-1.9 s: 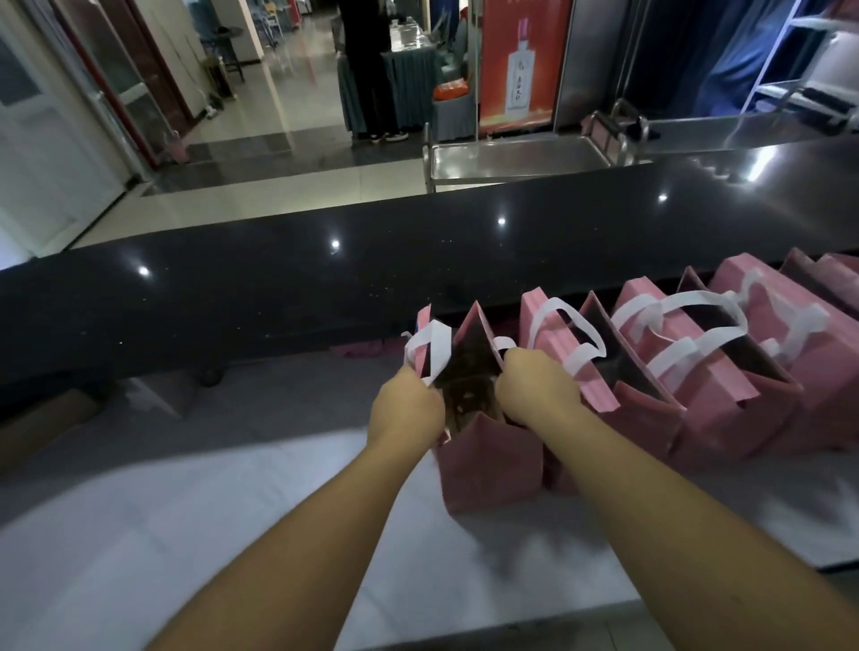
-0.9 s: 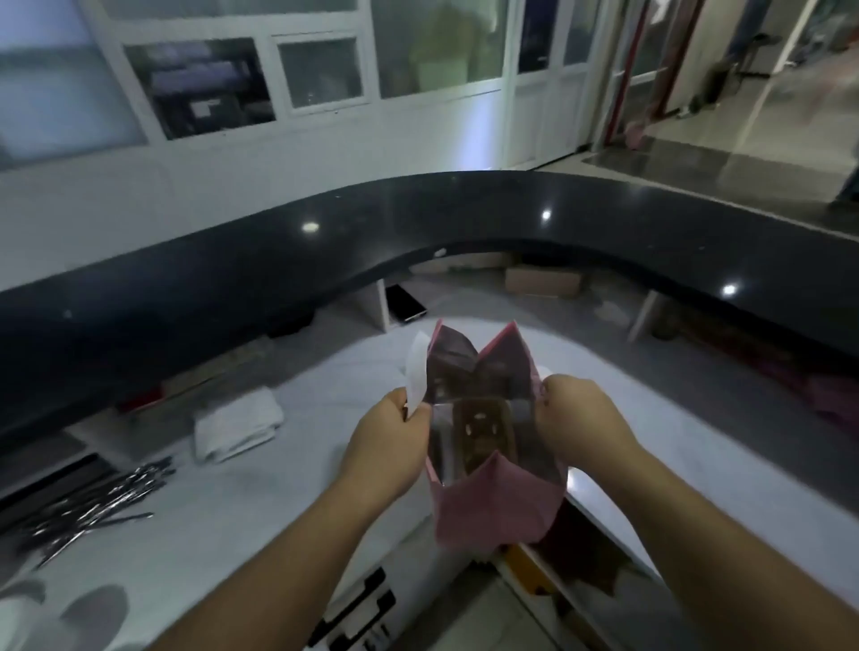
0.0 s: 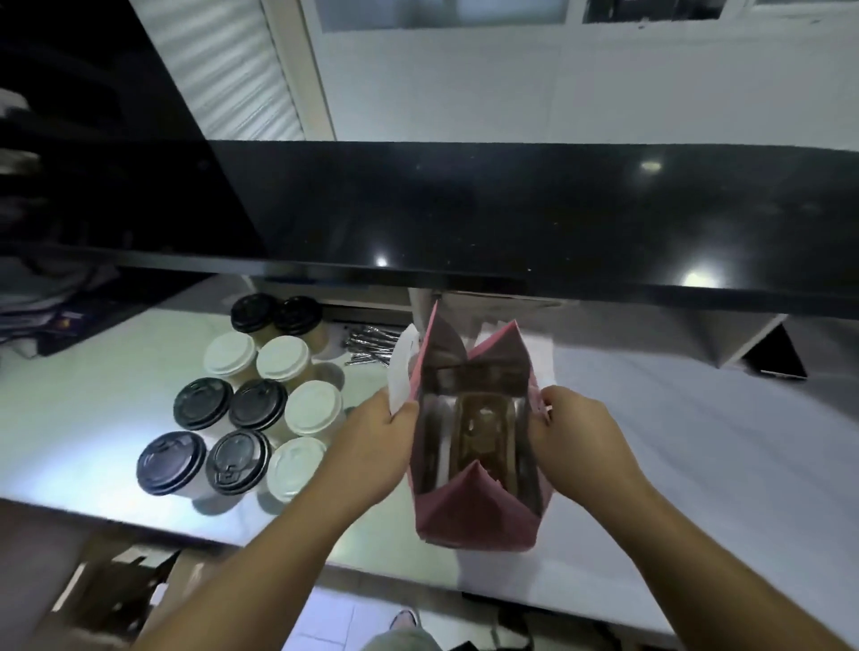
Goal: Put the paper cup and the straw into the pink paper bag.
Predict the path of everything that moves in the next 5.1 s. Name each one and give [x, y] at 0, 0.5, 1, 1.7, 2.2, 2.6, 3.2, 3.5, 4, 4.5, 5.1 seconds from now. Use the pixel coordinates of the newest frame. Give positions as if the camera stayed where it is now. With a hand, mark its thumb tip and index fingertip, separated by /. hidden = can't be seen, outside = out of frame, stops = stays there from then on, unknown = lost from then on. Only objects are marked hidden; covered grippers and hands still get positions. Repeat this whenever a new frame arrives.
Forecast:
pink bag with white handles: [478, 443] [452, 431] [450, 436] [474, 440] [477, 438] [480, 437] [473, 430] [463, 435] [464, 442] [477, 441] [468, 436]
white paper cup with white lid: [315, 409] [314, 396] [314, 385] [489, 402] stops
white paper cup with white lid: [298, 470] [298, 470] [298, 470] [298, 470] [298, 470] [298, 470] [298, 470] [302, 474] [423, 299] [492, 444] [487, 476]
left hand: [407, 394]/[416, 409] [330, 401]/[348, 381] [328, 411]/[324, 363] [491, 423]/[493, 382] [478, 419]/[500, 377] [490, 418]/[499, 383] [337, 442]/[355, 395] [298, 498]/[327, 439] [413, 350]/[432, 239] [483, 467]/[505, 419] [474, 497]/[518, 446]
right hand: [536, 403]/[533, 421] [503, 401]/[502, 413] [497, 404]/[496, 416] [532, 411]/[541, 445] [545, 426]/[549, 446] [542, 425]/[544, 439] [517, 403]/[519, 420] [506, 406]/[509, 420] [504, 410]/[508, 421] [537, 414]/[546, 452] [541, 425]/[551, 451]

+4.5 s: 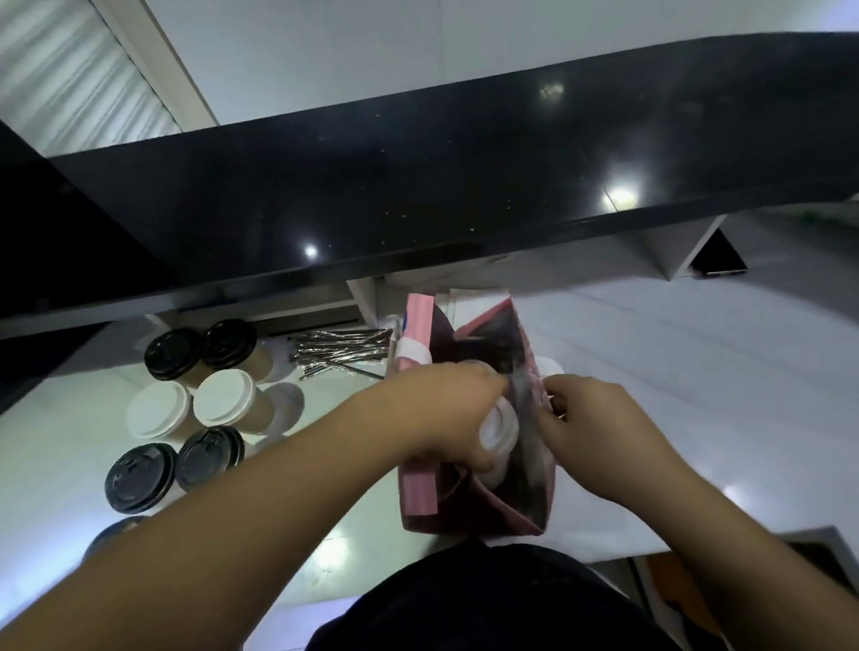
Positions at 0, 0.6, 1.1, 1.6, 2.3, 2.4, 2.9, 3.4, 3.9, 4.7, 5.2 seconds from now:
pink bag with white handles: [476, 436] [466, 433] [461, 424] [466, 425] [470, 422] [471, 422] [470, 418] [473, 417] [470, 416] [471, 423] [470, 427]
white paper cup with white lid: [491, 432] [492, 462] [487, 478] [486, 463] stops
wrapped black straws: hidden hidden hidden hidden hidden hidden [360, 347] [370, 343] [362, 355] [461, 380] [525, 410]
left hand: [490, 461]/[498, 400] [485, 489]/[515, 422] [460, 480]/[513, 438] [513, 438]/[525, 427] [335, 373]/[351, 360] [336, 371]/[352, 359] [342, 371]/[352, 367] [344, 367]/[354, 364] [342, 358]/[351, 362] [481, 357]/[482, 358] [505, 367]/[502, 374]
right hand: [533, 389]/[552, 428] [540, 400]/[558, 427] [546, 400]/[557, 426] [547, 382]/[556, 409] [530, 369]/[549, 414] [529, 373]/[547, 415] [526, 372]/[545, 413] [526, 378]/[540, 414] [522, 377]/[536, 413] [539, 366]/[552, 406] [550, 374]/[564, 406]

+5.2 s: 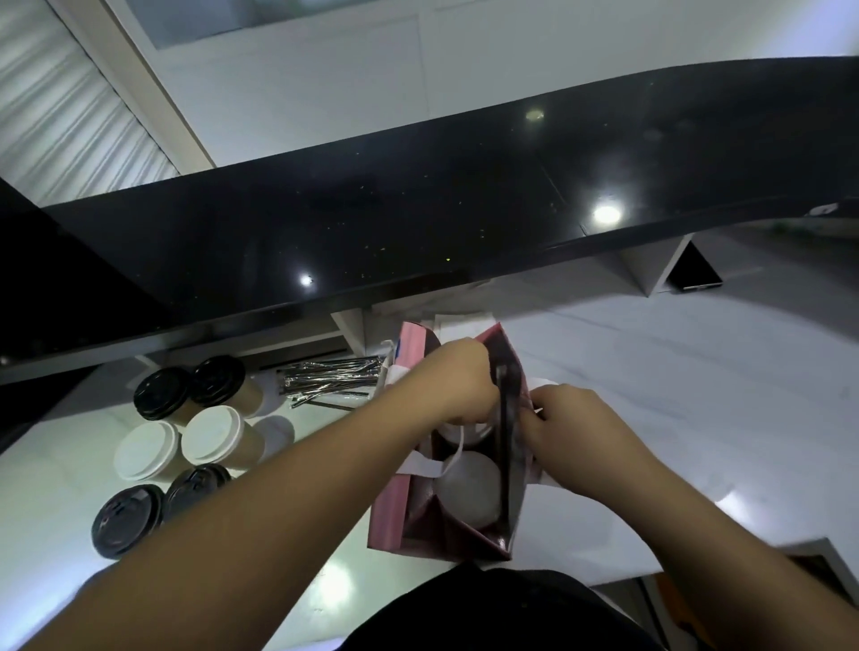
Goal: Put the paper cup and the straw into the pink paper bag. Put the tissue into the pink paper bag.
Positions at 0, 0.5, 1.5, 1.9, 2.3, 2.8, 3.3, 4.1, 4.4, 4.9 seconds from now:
pink bag with white handles: [450, 456] [453, 450] [417, 448] [420, 447] [421, 435] [419, 425] [415, 418] [413, 446] [410, 455] [411, 455]
white tissue: [463, 325] [463, 325] [463, 325] [463, 325] [463, 325] [453, 343] [450, 346] [417, 402] [399, 403] [400, 453]
left hand: [481, 394]/[479, 401] [434, 475]/[389, 405] [349, 360]/[353, 361] [348, 373]/[355, 375] [349, 373]/[350, 377] [346, 366]/[352, 368] stops
right hand: [525, 399]/[540, 431] [508, 394]/[533, 378] [499, 440]/[493, 443] [566, 382]/[551, 406] [476, 340]/[472, 337] [451, 366]/[451, 347] [458, 327]/[460, 336] [425, 383]/[417, 384] [419, 408]/[388, 384] [403, 452]/[410, 466]

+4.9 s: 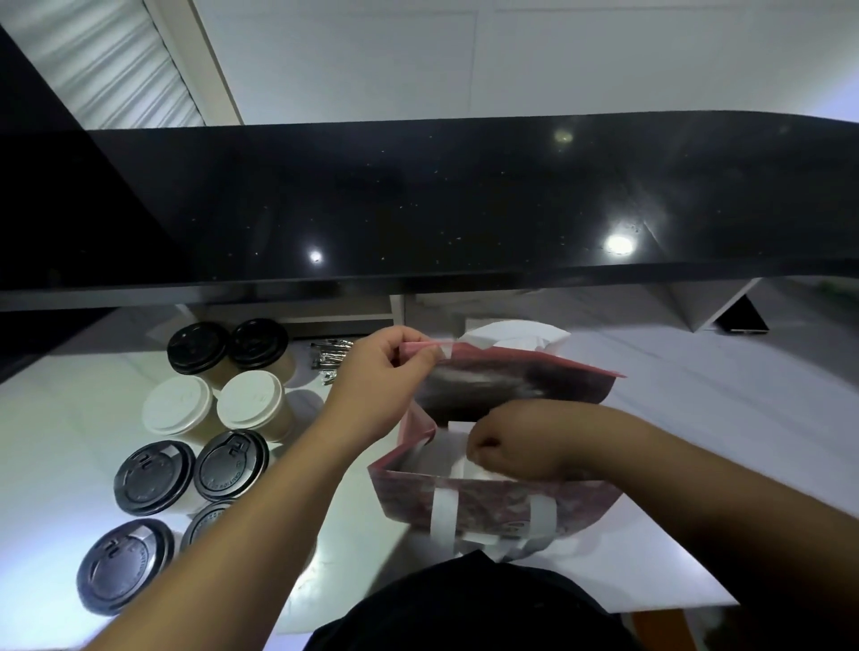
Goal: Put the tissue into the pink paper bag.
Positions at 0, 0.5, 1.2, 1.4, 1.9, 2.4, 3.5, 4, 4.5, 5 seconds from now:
pink bag with white handles: [494, 454] [497, 461] [507, 464] [506, 463] [502, 460] [504, 460] [505, 463] [499, 462] [493, 463] [543, 431]
white tissue: [467, 450] [505, 453] hidden hidden hidden hidden hidden hidden hidden hidden
left hand: [432, 345]/[436, 351] [403, 415]/[384, 389] [410, 449]/[414, 410] [410, 442]/[402, 377] [405, 438]/[432, 428] [413, 435]/[451, 417] [493, 425]/[491, 420] [400, 421]/[408, 412] [416, 406]/[416, 401] [356, 343]/[363, 323]
right hand: [476, 449]/[476, 464] [615, 481]/[619, 459] [584, 452]/[572, 433] [584, 441]/[612, 391] [582, 451]/[580, 427] [573, 430]/[559, 407] [564, 427]/[564, 417] [586, 434]/[578, 428] [550, 464]/[533, 409] [585, 325]/[621, 344]

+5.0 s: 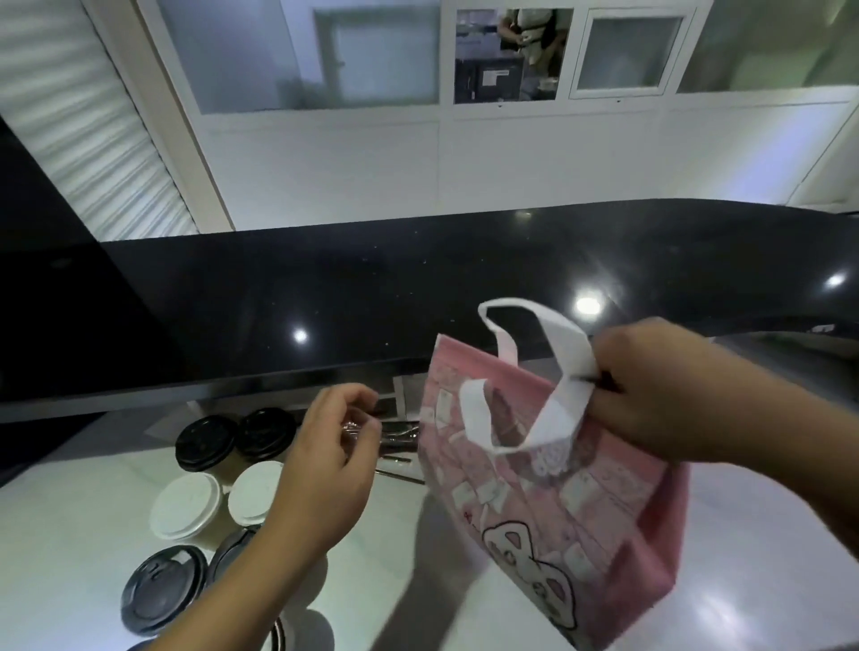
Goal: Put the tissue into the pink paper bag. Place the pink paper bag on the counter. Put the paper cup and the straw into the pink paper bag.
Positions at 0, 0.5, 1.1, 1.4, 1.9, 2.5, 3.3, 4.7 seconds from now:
pink bag with white handles: [553, 490] [398, 274] [333, 256] [330, 257] [306, 234] stops
left hand: [370, 422]/[377, 403] [337, 305]/[310, 253] [254, 254]/[260, 232] [251, 259]/[247, 238] [317, 273]/[313, 244] [668, 468]/[659, 415] unknown
right hand: [572, 391]/[604, 405] [391, 159]/[409, 166] [301, 149]/[305, 155] [284, 157]/[301, 162] [363, 251]/[383, 217] [735, 509]/[761, 458] unknown

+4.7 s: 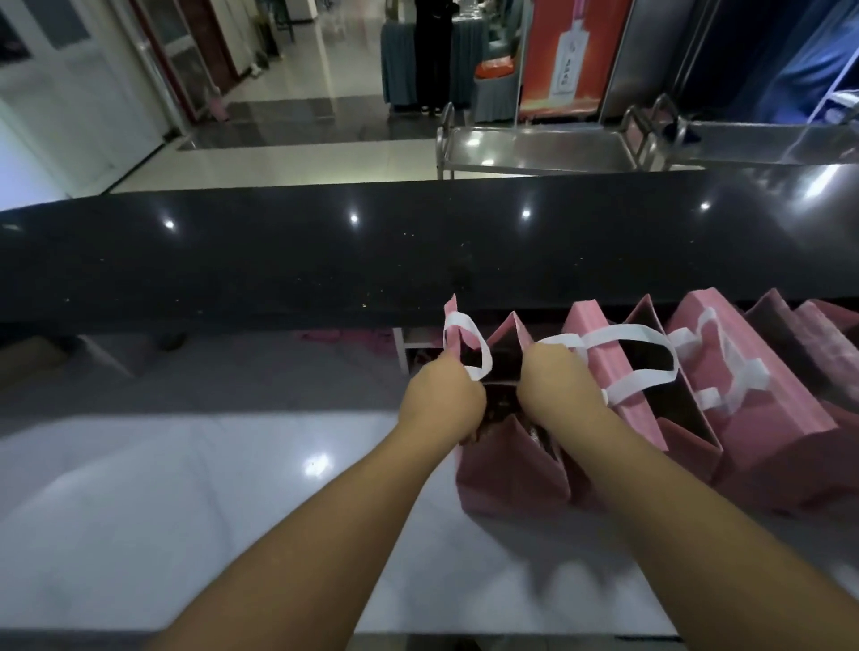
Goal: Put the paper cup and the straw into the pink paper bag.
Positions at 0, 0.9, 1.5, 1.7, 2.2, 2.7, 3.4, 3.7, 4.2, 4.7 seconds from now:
pink bag with white handles: [507, 423] outside outside outside hidden hidden hidden hidden hidden hidden
left hand: [460, 382]/[452, 370] outside unknown
right hand: [530, 378]/[534, 381] outside outside outside unknown

